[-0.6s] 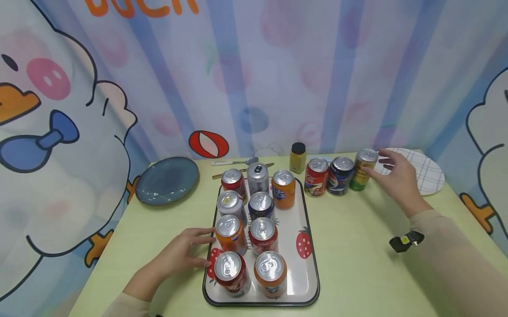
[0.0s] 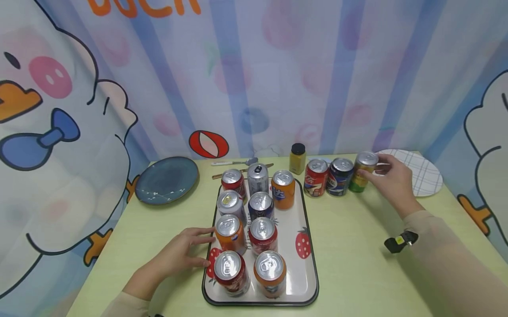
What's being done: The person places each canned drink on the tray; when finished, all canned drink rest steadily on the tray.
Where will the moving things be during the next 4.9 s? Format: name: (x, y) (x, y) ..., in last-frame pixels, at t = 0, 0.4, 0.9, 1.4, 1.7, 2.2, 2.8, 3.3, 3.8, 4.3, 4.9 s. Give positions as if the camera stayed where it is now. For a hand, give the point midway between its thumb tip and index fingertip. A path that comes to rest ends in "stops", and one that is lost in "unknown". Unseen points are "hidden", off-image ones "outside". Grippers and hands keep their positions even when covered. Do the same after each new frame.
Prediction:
tall yellow and green can: (363, 172) (360, 187) (311, 203) (289, 210) stops
dark blue Pepsi can: (340, 177) (340, 177) (340, 177) (340, 177) (340, 177) (340, 177) (340, 177) (342, 189) (318, 218) (295, 237) (293, 238)
right hand: (358, 164) (355, 178) (310, 193) (288, 200) (288, 199) (324, 177) (334, 167) (336, 179) (315, 206) (292, 226) (297, 212)

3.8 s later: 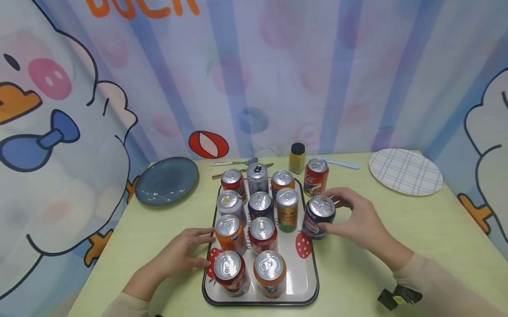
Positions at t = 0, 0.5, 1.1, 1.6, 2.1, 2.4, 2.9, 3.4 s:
dark blue Pepsi can: (318, 217) (295, 237) stops
red soda can: (316, 177) (316, 177) (316, 177) (316, 177) (316, 177) (323, 191) (331, 234) hidden
right hand: (315, 206) (292, 226) (296, 212) (316, 166) (312, 169) (318, 182) (324, 224) unknown

